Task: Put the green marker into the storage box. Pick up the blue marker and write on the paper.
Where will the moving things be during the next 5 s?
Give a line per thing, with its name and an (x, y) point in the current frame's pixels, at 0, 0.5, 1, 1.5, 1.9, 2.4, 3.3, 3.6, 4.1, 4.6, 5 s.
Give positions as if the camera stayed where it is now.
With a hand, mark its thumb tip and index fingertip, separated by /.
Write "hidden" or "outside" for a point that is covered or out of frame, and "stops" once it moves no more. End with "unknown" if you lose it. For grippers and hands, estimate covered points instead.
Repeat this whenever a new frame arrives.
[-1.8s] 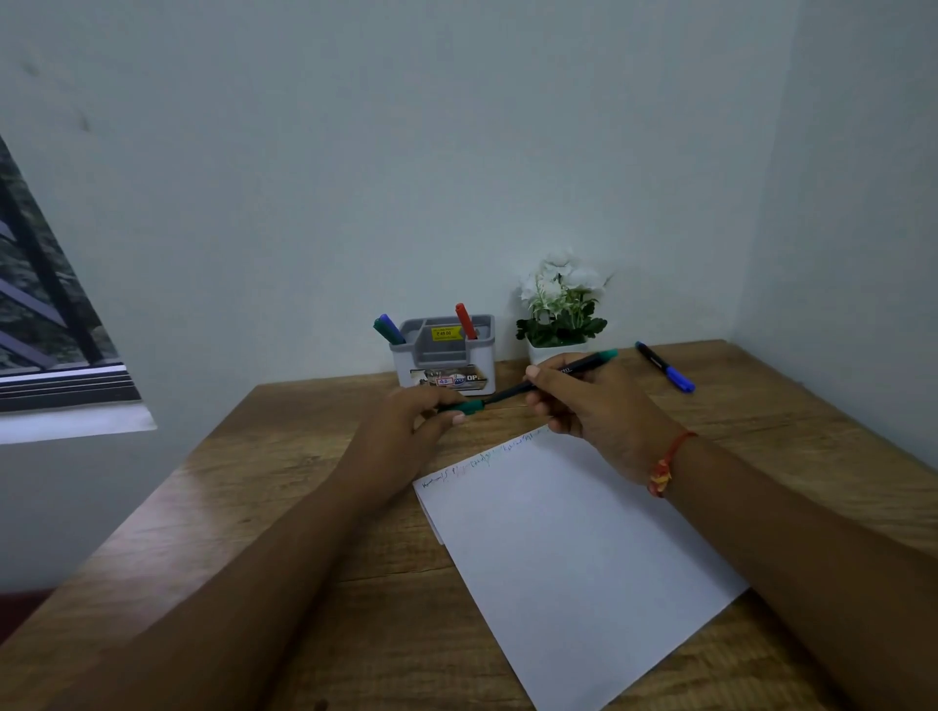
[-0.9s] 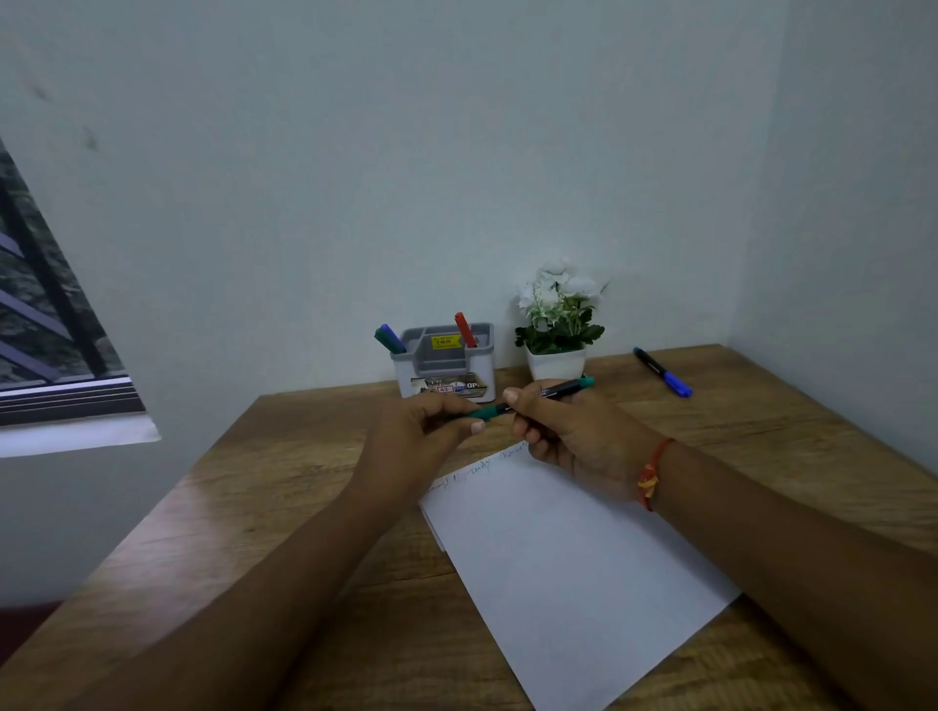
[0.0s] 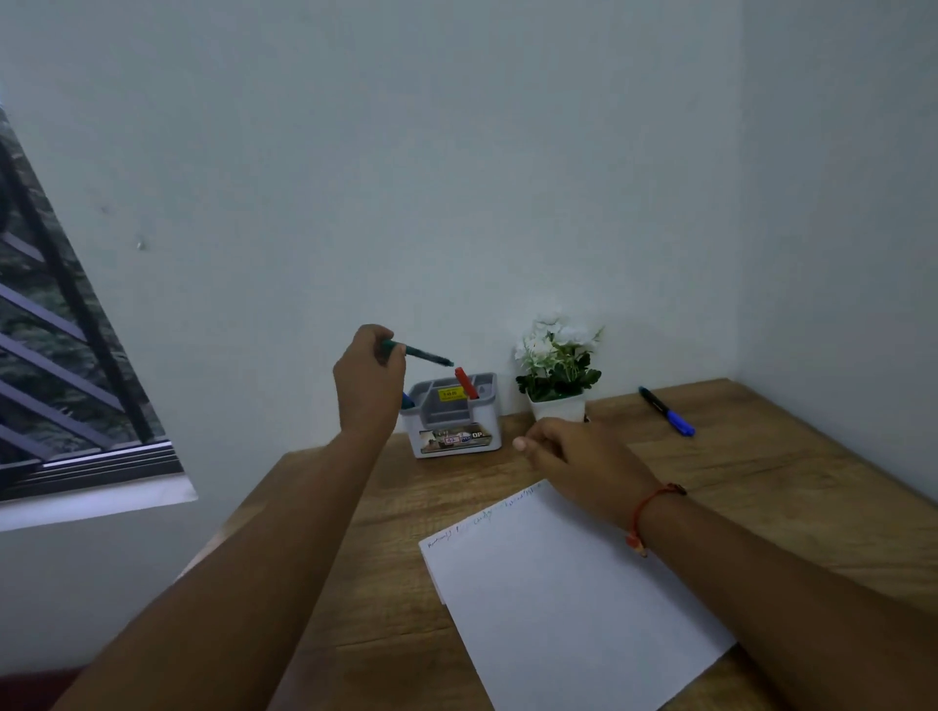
green marker: (416, 352) (434, 361) (428, 371) stops
blue marker: (665, 410) (665, 410) (665, 410) (665, 410) (650, 414) (618, 373) (502, 452) (511, 439) (553, 400) (581, 419) (590, 430)
blue marker cap: (680, 424) (680, 424) (680, 424) (658, 406) (639, 390) (612, 369) (493, 453) (487, 440) (480, 469) (510, 507) (496, 498)
left hand: (396, 347)/(390, 334) (422, 344)/(424, 339) (453, 384)/(442, 353) (496, 482)/(485, 438) (498, 484)/(488, 444) (502, 479)/(494, 443) (476, 447)/(487, 449) (466, 441)/(469, 435) (478, 474)/(488, 449) (510, 510)/(523, 496) (500, 501)/(507, 480)
right hand: (519, 435)/(527, 451) (515, 440)/(526, 444) (522, 437)/(532, 441) (647, 429)/(668, 419) (663, 416)/(664, 431) (611, 387)/(608, 369) (492, 453)/(500, 448) (514, 437)/(508, 433) (555, 426)/(552, 430) (546, 428)/(544, 458) (564, 461)/(563, 469)

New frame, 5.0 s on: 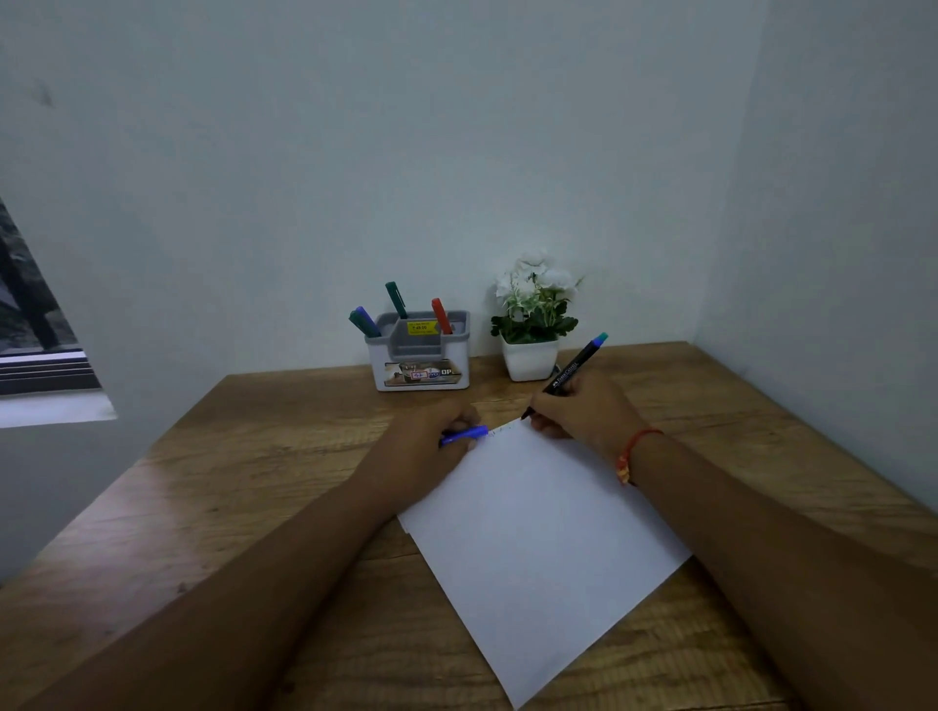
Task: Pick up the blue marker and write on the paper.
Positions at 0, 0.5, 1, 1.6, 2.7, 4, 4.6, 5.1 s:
blue marker cap: (466, 434) (444, 426) hidden hidden hidden hidden hidden hidden
left hand: (471, 437)/(479, 418) (447, 431)/(452, 414) (482, 450)/(491, 432) stops
right hand: (537, 403)/(535, 412) (535, 401)/(532, 416) (536, 409)/(540, 422) (536, 410)/(541, 424) (537, 407)/(542, 425) (544, 403)/(552, 424) (545, 403)/(553, 422) (549, 404)/(556, 416)

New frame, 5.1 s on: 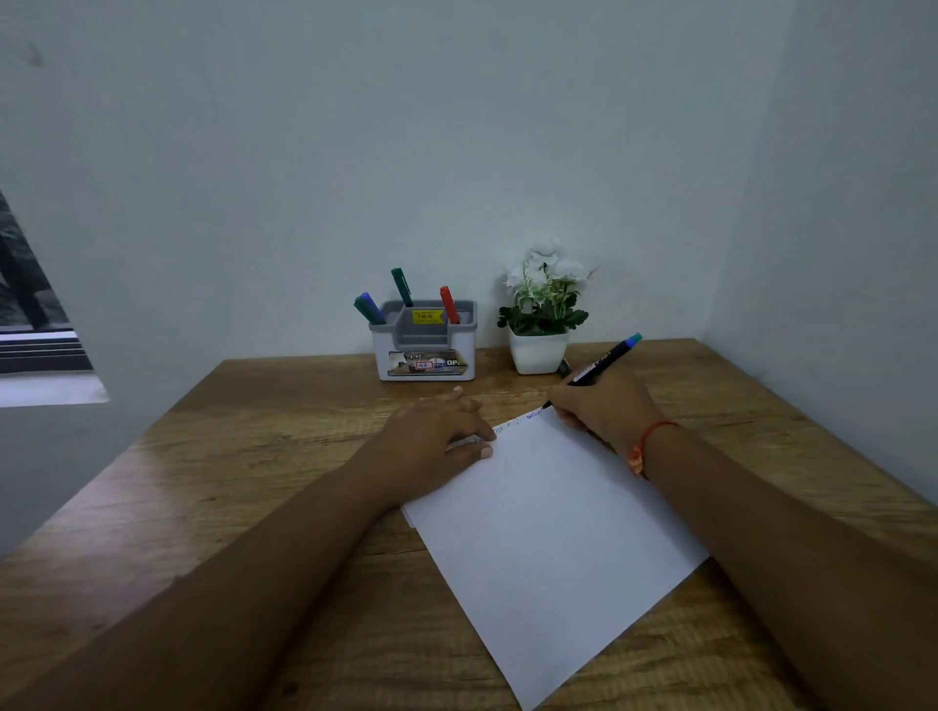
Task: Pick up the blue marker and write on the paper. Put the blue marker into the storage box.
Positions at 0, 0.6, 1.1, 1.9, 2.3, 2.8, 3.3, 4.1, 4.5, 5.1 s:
blue marker: (592, 371) (591, 372) (593, 369) (540, 370) (533, 362) (515, 370) (510, 369) (448, 277) (459, 286) (469, 315)
blue marker cap: hidden hidden hidden (452, 426) (442, 386) (457, 387) (464, 382) (416, 269) (446, 255) (470, 307)
left hand: (490, 443)/(498, 427) (489, 445)/(498, 429) (490, 444)/(499, 428) (449, 425)/(453, 410) (439, 392)/(440, 371) (459, 398)/(464, 376) (465, 395)/(463, 373) (418, 266)/(401, 246) (457, 255)/(448, 247) (481, 321)/(470, 281)
right hand: (559, 399)/(567, 411) (559, 399)/(564, 415) (561, 393)/(565, 405) (533, 362)/(518, 374) (536, 347)/(510, 364) (524, 349)/(510, 364) (512, 346)/(519, 368) (549, 353)/(557, 387) (542, 362)/(559, 396) (570, 358)/(572, 371)

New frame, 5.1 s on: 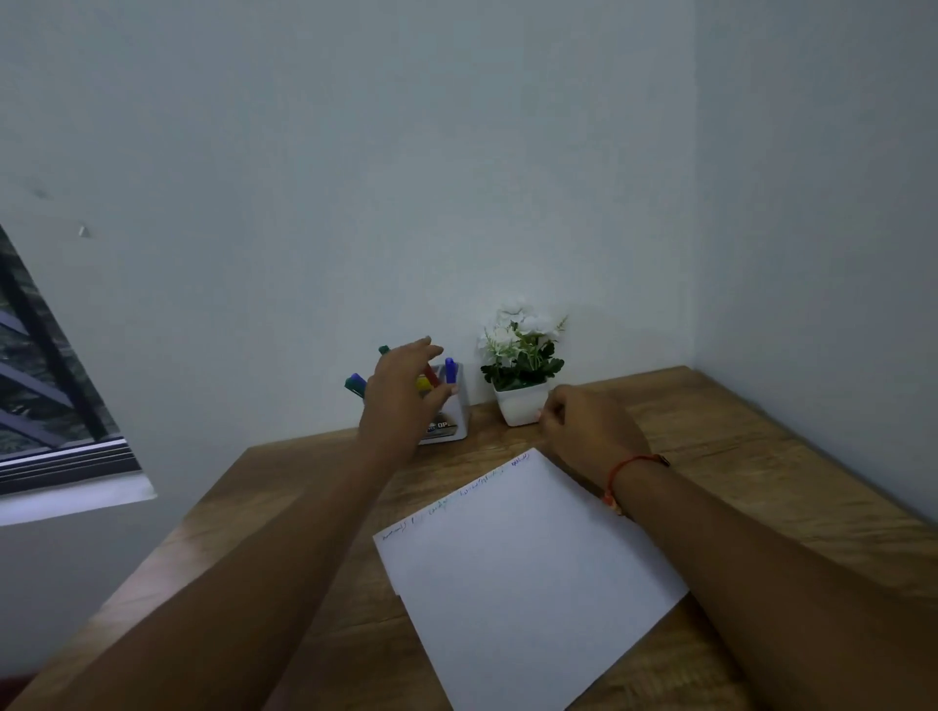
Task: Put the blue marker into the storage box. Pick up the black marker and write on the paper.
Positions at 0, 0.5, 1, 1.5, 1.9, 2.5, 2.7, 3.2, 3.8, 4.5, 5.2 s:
black marker: (549, 414) (549, 414) (565, 414) (492, 410) (486, 432) (452, 432) (459, 459) (447, 454) (474, 455) (450, 463) (431, 498)
black marker cap: hidden hidden hidden (533, 377) (530, 411) (433, 422) (438, 454) (432, 450) (408, 481) (397, 487) (393, 488)
left hand: (453, 386)/(440, 350) (443, 481)/(431, 466) (441, 473)/(436, 457) (441, 460)/(431, 420) (437, 469)/(430, 449) (419, 434)/(423, 421) (422, 447)/(430, 433) (425, 451)/(433, 439) (410, 485)/(407, 475) (384, 530)/(393, 516) (382, 537)/(400, 522)
right hand: (542, 408)/(548, 420) (547, 438)/(538, 439) (570, 411)/(582, 412) (498, 382)/(506, 397) (466, 417)/(462, 433) (449, 433)/(433, 436) (437, 462)/(424, 457) (431, 459)/(415, 439) (479, 451)/(451, 443) (406, 485)/(412, 496) (393, 531)/(407, 542)

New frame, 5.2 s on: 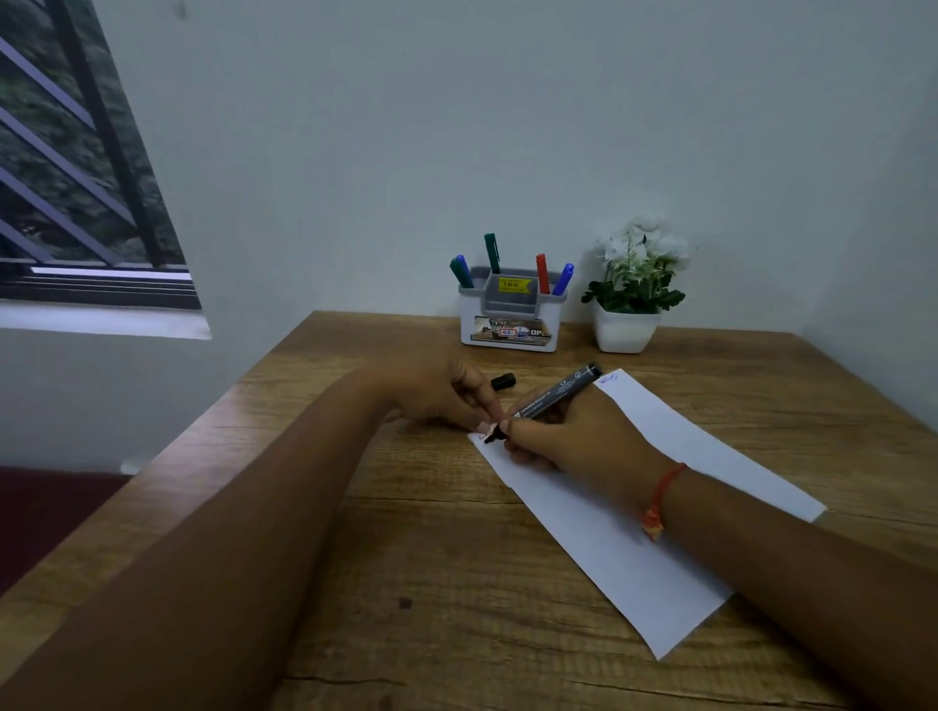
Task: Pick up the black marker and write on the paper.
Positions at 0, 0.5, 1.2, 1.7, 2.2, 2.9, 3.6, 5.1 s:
black marker: (547, 400) (544, 404) (549, 402) (552, 399) (555, 398) (559, 396) (572, 386) (605, 341)
black marker cap: (503, 381) (503, 381) (502, 381) (502, 382) (502, 381) (502, 381) (503, 380) (529, 353)
left hand: (485, 426)/(504, 417) (486, 428)/(506, 420) (487, 427)/(503, 419) (487, 427)/(506, 419) (486, 428)/(505, 419) (488, 427)/(506, 418) (489, 427)/(506, 418) (533, 365)/(539, 341)
right hand: (508, 423)/(513, 437) (505, 424)/(523, 439) (511, 423)/(523, 438) (516, 419)/(525, 431) (520, 417)/(529, 428) (525, 410)/(538, 428) (535, 401)/(540, 423) (590, 325)/(582, 341)

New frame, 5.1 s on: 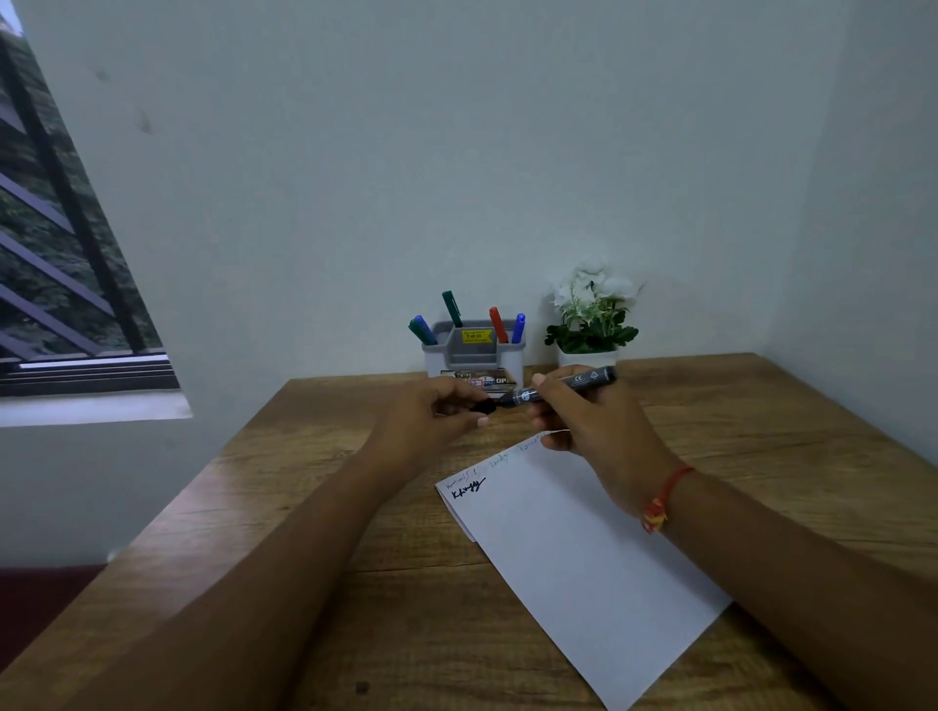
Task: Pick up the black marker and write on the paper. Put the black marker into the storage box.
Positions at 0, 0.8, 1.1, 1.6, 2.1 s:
black marker: (551, 388) (548, 392) (549, 382) (475, 288) (505, 307)
black marker cap: (484, 406) (497, 411) (499, 395) (434, 280) (496, 287)
left hand: (489, 418)/(491, 394) (490, 422)/(499, 406) (493, 405)/(496, 392) (438, 284)/(428, 261) (502, 289)/(499, 279)
right hand: (534, 374)/(530, 391) (528, 386)/(522, 400) (535, 374)/(521, 386) (528, 410)/(528, 413) (530, 420)/(530, 424)

